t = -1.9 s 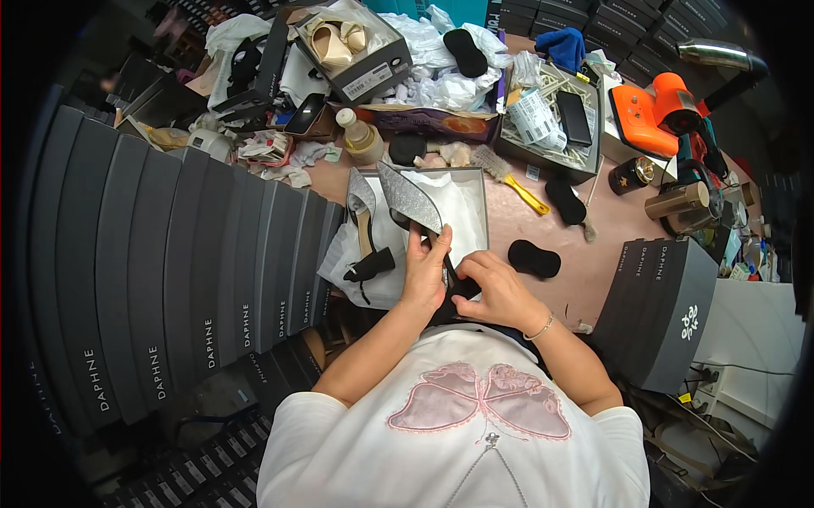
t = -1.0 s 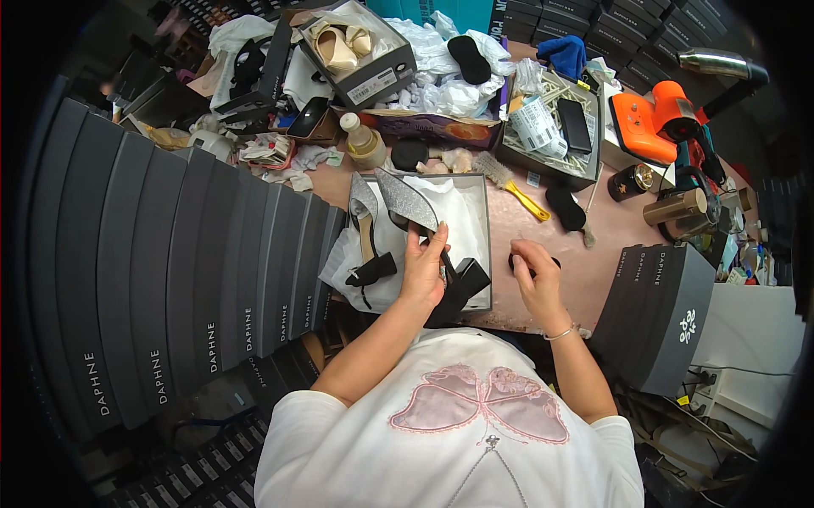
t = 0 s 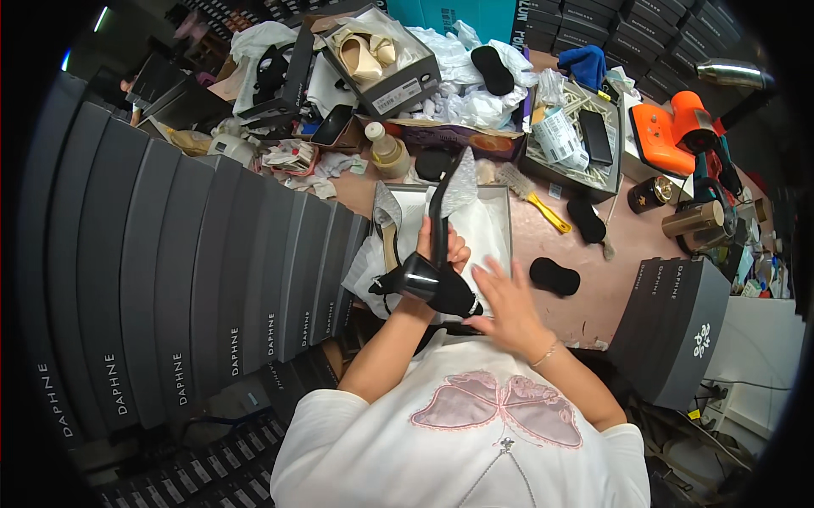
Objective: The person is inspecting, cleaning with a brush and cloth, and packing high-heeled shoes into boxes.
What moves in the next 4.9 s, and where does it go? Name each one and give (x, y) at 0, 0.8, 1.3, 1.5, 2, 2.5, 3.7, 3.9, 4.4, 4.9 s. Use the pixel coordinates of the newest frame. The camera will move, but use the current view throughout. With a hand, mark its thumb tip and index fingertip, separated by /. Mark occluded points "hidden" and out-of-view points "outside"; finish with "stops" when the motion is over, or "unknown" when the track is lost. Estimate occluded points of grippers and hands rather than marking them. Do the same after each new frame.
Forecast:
silver and black high-heeled shoe: (440, 235) (435, 230) (470, 237) (464, 232) (492, 257) stops
silver and black high-heeled shoe: (388, 239) (388, 239) (388, 239) (388, 239) (393, 235) (376, 244) (424, 228) (444, 236) (432, 250) (427, 282)
yellow-handled brush: (534, 199) (525, 202) (565, 229) (510, 283) (529, 257) (482, 265) (482, 293) (544, 244) (575, 224) (575, 224)
left hand: (421, 215)/(447, 228) (418, 216)/(436, 224) (469, 210)/(482, 224) (462, 218)/(475, 232) (410, 241)/(398, 240) (401, 245)/(387, 235) (431, 219)/(445, 226) (457, 248)/(466, 253) (443, 276)/(460, 259) (436, 284)/(445, 281)
right hand: (468, 319)/(474, 275) (531, 217)/(537, 209) (590, 258)/(582, 234) (544, 294)/(539, 272) (538, 285)/(540, 264) (502, 298)/(496, 272) (501, 323)/(503, 295) (553, 267)/(557, 244) (500, 284)/(478, 277) (452, 353)/(461, 305)

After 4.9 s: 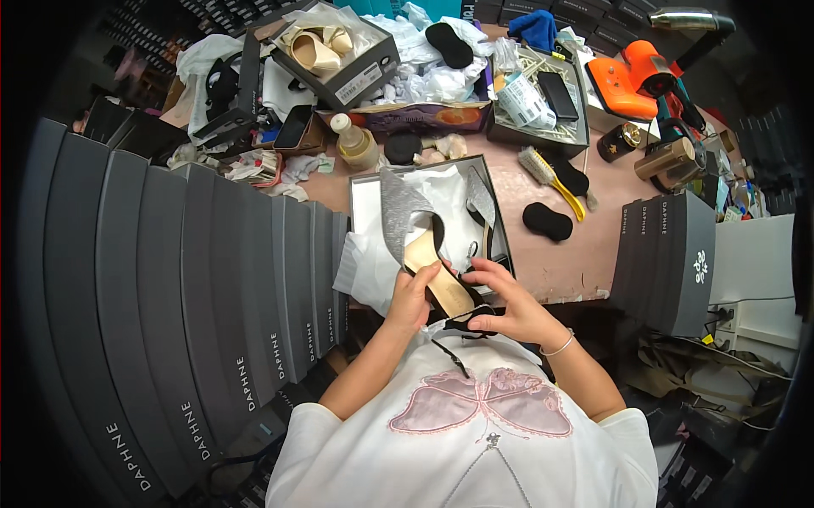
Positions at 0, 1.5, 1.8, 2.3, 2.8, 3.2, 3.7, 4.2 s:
silver and black high-heeled shoe: (430, 260) (555, 273) (581, 269) (521, 277) (488, 307) (523, 301) hidden hidden
white dust bag: hidden (440, 212) (506, 166) (465, 237) (432, 251) (516, 248) (506, 261) (476, 231)
left hand: (435, 263)/(442, 259) (426, 174)/(423, 172) (511, 184)/(507, 184) (441, 286)/(450, 272) (447, 298)/(461, 282) (508, 306)/(530, 300) (468, 316)/(434, 258) (439, 253)/(464, 244)
right hand: (470, 329)/(467, 278) (578, 305)/(550, 277) (621, 300)/(576, 302) (551, 284)/(509, 266) (495, 286)/(470, 286) (530, 254)/(510, 237) (499, 258)/(491, 237) (470, 297)/(470, 265)

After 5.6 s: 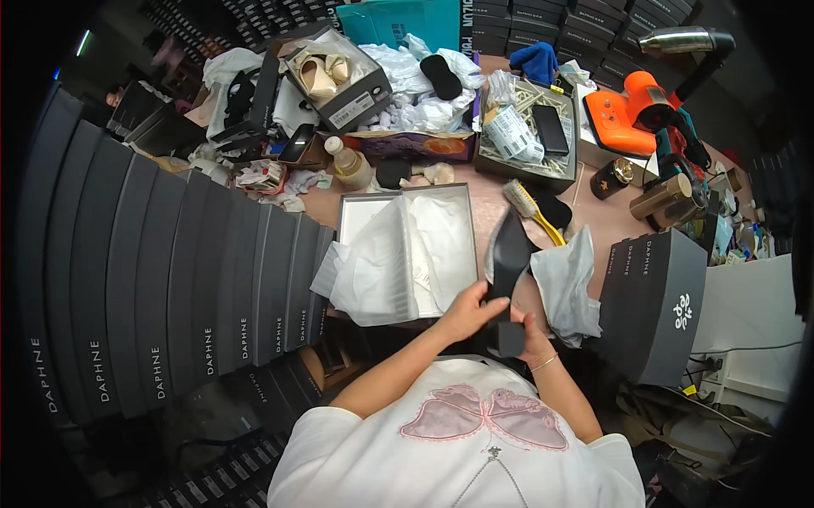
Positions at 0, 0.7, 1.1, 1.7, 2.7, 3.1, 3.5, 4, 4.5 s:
silver and black high-heeled shoe: (506, 279) (538, 325) (517, 294) (486, 317) hidden hidden hidden hidden hidden
silver and black high-heeled shoe: hidden hidden hidden hidden hidden hidden (543, 239) (458, 298) (423, 300)
white dust bag: (567, 286) (567, 286) (567, 286) (567, 286) (567, 286) (576, 262) (530, 236) (427, 289) (395, 291)
white dust bag: (440, 248) (448, 246) (439, 170) (454, 252) (599, 330) (621, 359) (580, 297) (577, 291) (577, 291)
translucent white wrapping sheet: (376, 267) (376, 267) (376, 267) (376, 267) (376, 267) (376, 267) (376, 267) (376, 267) (409, 242)
left hand: (504, 301)/(502, 296) (455, 204)/(454, 201) (436, 220)/(416, 227) (429, 247)/(432, 235) (532, 303)/(547, 290) (574, 290)/(582, 290) (490, 233)/(510, 215) (393, 284)/(412, 273) (361, 284)/(378, 274)
right hand: (526, 310)/(492, 298) (526, 390)/(516, 336) (589, 377)/(514, 295) (530, 354)/(483, 314) (581, 370)/(588, 347) (590, 404)/(605, 382) (559, 328)/(564, 317) (456, 262)/(468, 248) (452, 269)/(461, 248)

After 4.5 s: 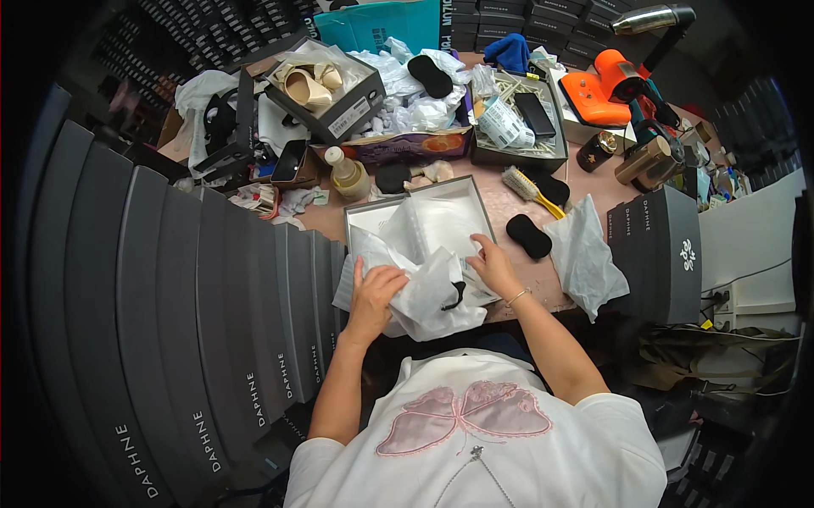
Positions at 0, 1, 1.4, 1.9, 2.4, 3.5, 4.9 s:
white dust bag: (430, 292) (448, 253) (439, 254) (443, 258) (442, 252) (444, 270) hidden
white dust bag: (586, 257) (586, 257) (586, 257) (586, 257) (586, 257) (586, 257) (569, 238)
translucent white wrapping sheet: (420, 244) (483, 238) (432, 265) (432, 265) (409, 264) (473, 250) (487, 248)
small blue and white packet: hidden (497, 308) (499, 309) (510, 279) hidden hidden (477, 233)
small blue and white packet: (465, 287) (465, 287) (465, 287) (465, 287) (465, 287) (527, 277) (490, 254)
left hand: (388, 294)/(405, 279) (437, 268)/(445, 261) (444, 275)/(448, 278) (410, 337)/(403, 332) (366, 267)/(365, 265) (449, 295)/(441, 250) (553, 269)/(571, 279)
right hand: (469, 262)/(474, 239) (560, 212)/(561, 202) (508, 318)/(499, 302) (512, 291)/(507, 277) (450, 270)/(458, 268) (533, 273)/(537, 270) (579, 277)/(565, 263)

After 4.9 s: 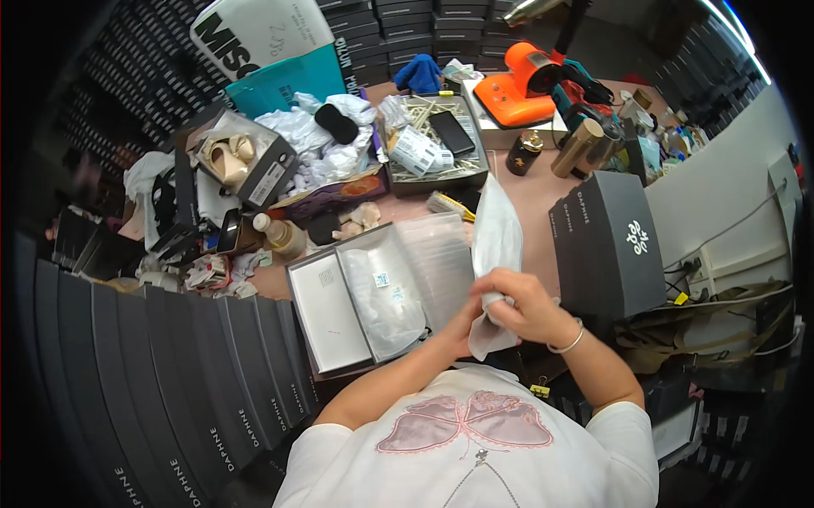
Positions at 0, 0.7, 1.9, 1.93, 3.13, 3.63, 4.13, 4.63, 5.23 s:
white dust bag: (496, 257) (404, 268) hidden hidden hidden hidden hidden hidden hidden
dark gray shoebox: (387, 292) (387, 292) (387, 292) (387, 292) (644, 232) stops
dark gray shoebox lid: (329, 312) (329, 312) (330, 294) (333, 294) (671, 228) stops
translucent white wrapping sheet: (413, 279) (413, 279) (386, 288) (387, 289) hidden hidden hidden hidden hidden
dark gray Daphne shoebox: hidden hidden hidden hidden hidden outside (295, 470) (377, 475) (411, 313)
Daphne shoebox lid with green sticker inside: hidden hidden hidden hidden hidden outside (288, 472) (347, 472) (407, 308)
left hand: (486, 290)/(511, 294) (382, 253)/(351, 242) (350, 352)/(351, 341) (353, 354)/(355, 342) (565, 334)/(571, 294) (394, 412)/(366, 393) (301, 479)/(311, 476) (362, 488)/(379, 465) (400, 338)/(402, 334)
right hand: (498, 301)/(479, 290) (416, 311)/(426, 278) (399, 303)/(396, 267) (406, 298)/(404, 264) (687, 236)/(681, 227) outside (314, 453)/(316, 428) (360, 422)/(379, 423) (452, 311)/(453, 318)

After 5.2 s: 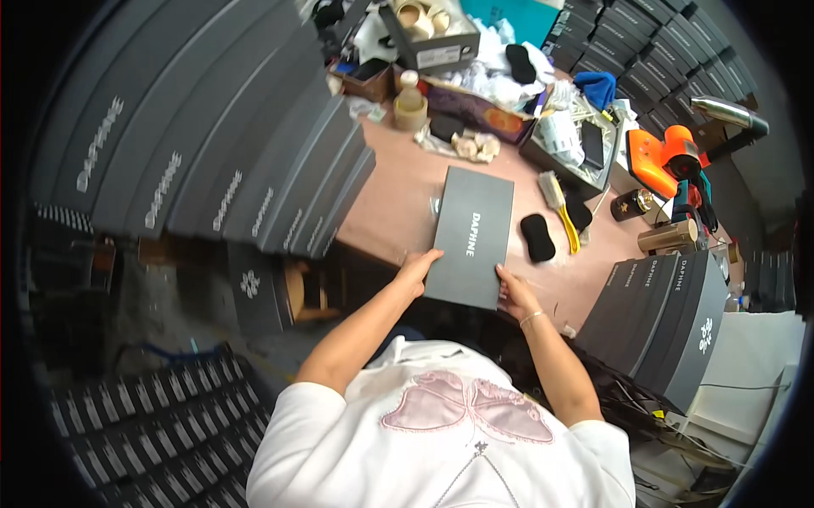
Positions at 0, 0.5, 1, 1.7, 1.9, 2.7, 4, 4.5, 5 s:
Daphne shoebox lid with green sticker inside: (471, 235) (393, 214) (390, 210) stops
crumpled white tissue wrap: hidden (485, 217) (485, 217) (483, 216) (472, 221) (388, 178) stops
pink and beige high-heeled shoe: hidden hidden (492, 234) (492, 234) (492, 234) (509, 233) (488, 278) (431, 231) (435, 246)
left hand: (446, 254)/(445, 255) (383, 203)/(374, 181) (397, 190)/(385, 163) (465, 237)/(471, 217) (466, 230)/(471, 219) (494, 189)/(501, 173) (450, 295)/(456, 284) (433, 237)/(439, 233) (432, 259)/(423, 235)
right hand: (501, 267)/(493, 275) (476, 249)/(480, 240) (587, 289)/(598, 290) (603, 299)/(606, 295) (528, 258)/(529, 243) (533, 241)/(529, 229) (449, 308)/(438, 293) (476, 225)/(479, 207) (459, 264)/(456, 241)

